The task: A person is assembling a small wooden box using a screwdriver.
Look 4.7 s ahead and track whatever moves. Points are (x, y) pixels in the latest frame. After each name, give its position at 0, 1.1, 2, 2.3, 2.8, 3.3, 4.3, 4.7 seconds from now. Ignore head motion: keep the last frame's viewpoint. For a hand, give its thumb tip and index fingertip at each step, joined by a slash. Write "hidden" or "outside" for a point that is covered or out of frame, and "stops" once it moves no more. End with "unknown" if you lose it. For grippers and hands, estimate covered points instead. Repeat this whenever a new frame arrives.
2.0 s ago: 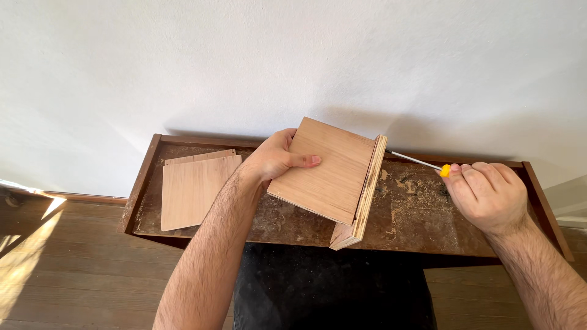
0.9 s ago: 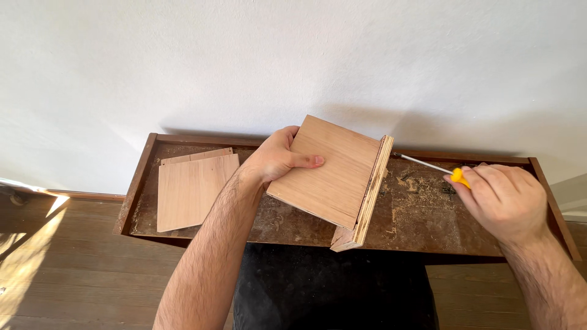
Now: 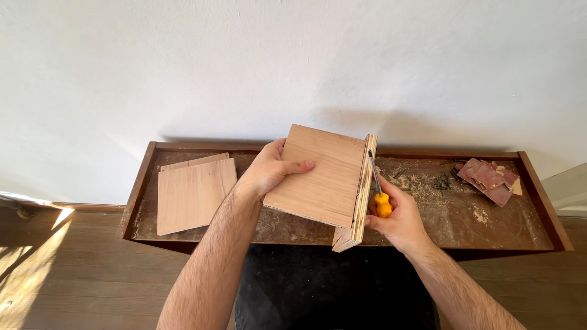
yellow-handled screwdriver: (380, 194) (440, 207) (438, 205) (437, 198) (427, 199) (431, 204) (433, 196) (437, 199)
right hand: (358, 221)/(371, 170) (443, 209)/(451, 201) (442, 208)/(448, 199) (438, 206)/(444, 196) (430, 219)/(438, 203) (432, 214)/(435, 223) (437, 223)/(439, 198) (444, 201)/(448, 192)

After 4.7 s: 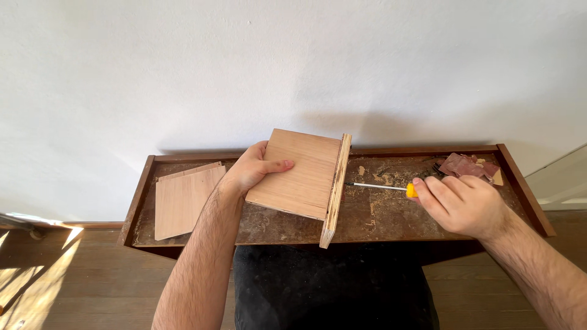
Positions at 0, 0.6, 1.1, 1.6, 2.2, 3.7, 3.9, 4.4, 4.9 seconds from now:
right hand: (416, 191)/(418, 182) (408, 198)/(413, 187) (408, 194)/(410, 201) (408, 193)/(415, 183) (408, 197)/(415, 190) (403, 197)/(418, 210) (408, 212)/(405, 201) (405, 196)/(411, 185) (405, 215)/(405, 196)

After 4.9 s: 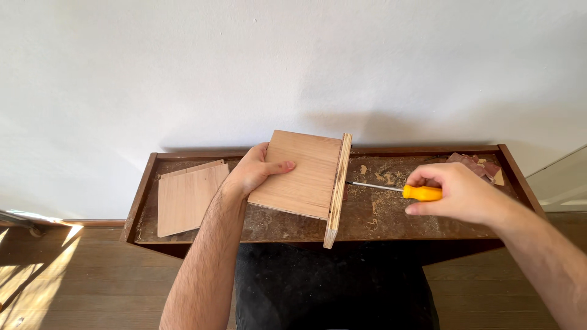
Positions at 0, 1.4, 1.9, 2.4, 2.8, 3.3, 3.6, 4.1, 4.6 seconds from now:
yellow-handled screwdriver: (405, 191) (406, 192) (406, 194) (405, 188) (409, 185) (418, 167) (414, 163) stops
left hand: (295, 164)/(291, 155) (298, 164)/(291, 154) (297, 164)/(294, 156) (297, 163)/(293, 155) (300, 161)/(290, 150) (296, 156)/(293, 149) (300, 154)/(299, 144) (298, 153)/(296, 143) (303, 157)/(294, 144)
right hand: (407, 214)/(406, 195) (407, 202)/(411, 194) (410, 199)/(415, 188) (409, 199)/(411, 189) (410, 191)/(422, 202) (417, 179)/(422, 163) (414, 172)/(423, 162) (415, 167)/(420, 160) (411, 165)/(425, 155)

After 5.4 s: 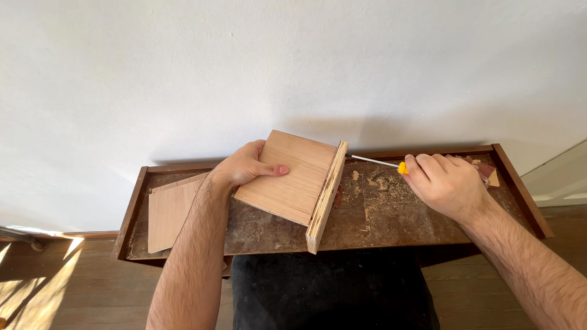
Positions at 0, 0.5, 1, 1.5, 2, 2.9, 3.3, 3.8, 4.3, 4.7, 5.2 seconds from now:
yellow-handled screwdriver: (401, 168) (401, 170) (401, 171) (401, 179) (400, 172) (413, 188) (428, 193) (420, 187) (400, 197) (363, 198) (363, 205)
L-shaped plywood box assembly: (297, 183) (298, 185) (298, 186) (299, 186) (296, 185) (300, 189) (310, 185) (303, 218) (303, 229) (301, 212) (295, 212)
left hand: (287, 169)/(282, 155) (287, 172)/(282, 157) (288, 173)/(282, 157) (291, 174)/(282, 159) (287, 172)/(281, 157) (292, 180)/(282, 154) (304, 214)/(289, 198) (258, 247)/(251, 241) (254, 245)/(253, 239) (270, 197)/(265, 197) (267, 190)/(260, 193)
right hand: (405, 166)/(412, 161) (400, 180)/(403, 172) (401, 176)/(418, 177) (398, 172)/(406, 196) (398, 181)/(412, 175) (416, 196)/(416, 191) (412, 208)/(421, 212) (415, 190)/(408, 204) (371, 227)/(391, 223) (347, 217)/(361, 215) (353, 218)/(368, 224)

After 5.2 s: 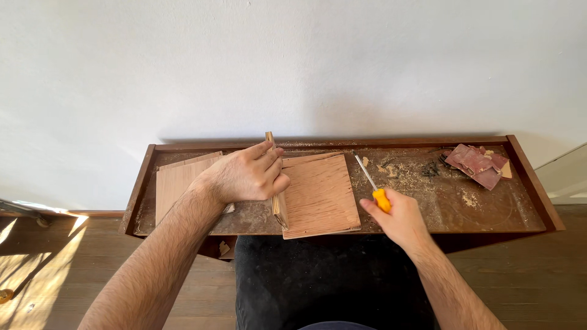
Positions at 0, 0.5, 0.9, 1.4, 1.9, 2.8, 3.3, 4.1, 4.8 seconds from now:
yellow-handled screwdriver: (376, 190) (416, 199) (424, 197) (422, 219) stops
plain square plywood panel: (181, 183) (181, 183) (181, 183) (181, 183) (182, 196) (164, 204) (301, 289) (302, 234) (321, 208)
left hand: (280, 170)/(272, 173) (234, 173)/(282, 140) (286, 224)/(258, 178) (240, 222)/(221, 183) (219, 210)/(213, 207) (125, 194)/(136, 194) (251, 267)/(254, 246) (268, 217)/(277, 203) (294, 222)/(262, 206)
right hand: (363, 204)/(378, 210) (411, 206)/(427, 201) (426, 199)/(439, 194) (444, 214)/(449, 210) (449, 224)/(450, 228) (383, 238)/(384, 232) (348, 239)/(352, 219) (322, 211)/(320, 199) (338, 192)/(336, 177)

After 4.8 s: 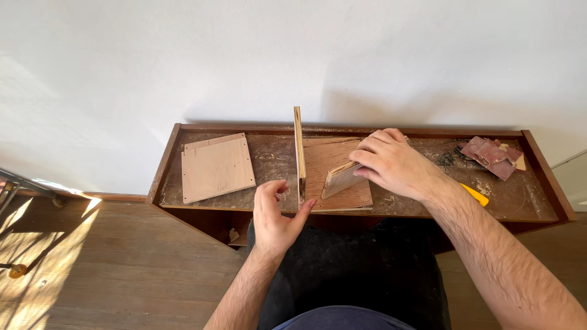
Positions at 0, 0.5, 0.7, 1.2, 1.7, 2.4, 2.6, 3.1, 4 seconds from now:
plain square plywood panel: (347, 176) (373, 175) (376, 165) (381, 151) (372, 152) (375, 153) (394, 157) (510, 161) (527, 165)
square plywood panel with drilled holes: (218, 170) (218, 170) (218, 170) (218, 170) (218, 170) (218, 170) (218, 170) (222, 158) (169, 136)
left hand: (312, 199)/(284, 181) (313, 203)/(290, 175) (314, 206)/(290, 178) (313, 210)/(294, 186) (310, 211)/(293, 189) (311, 214)/(286, 193) (254, 191)/(236, 179) (234, 185)/(226, 178) (138, 142)/(135, 147)
right hand: (356, 173)/(355, 159) (379, 157)/(373, 164) (385, 147)/(383, 158) (389, 135)/(386, 143) (375, 134)/(375, 144) (383, 140)/(377, 147) (419, 145)/(407, 148) (556, 170)/(556, 159) (568, 171)/outside

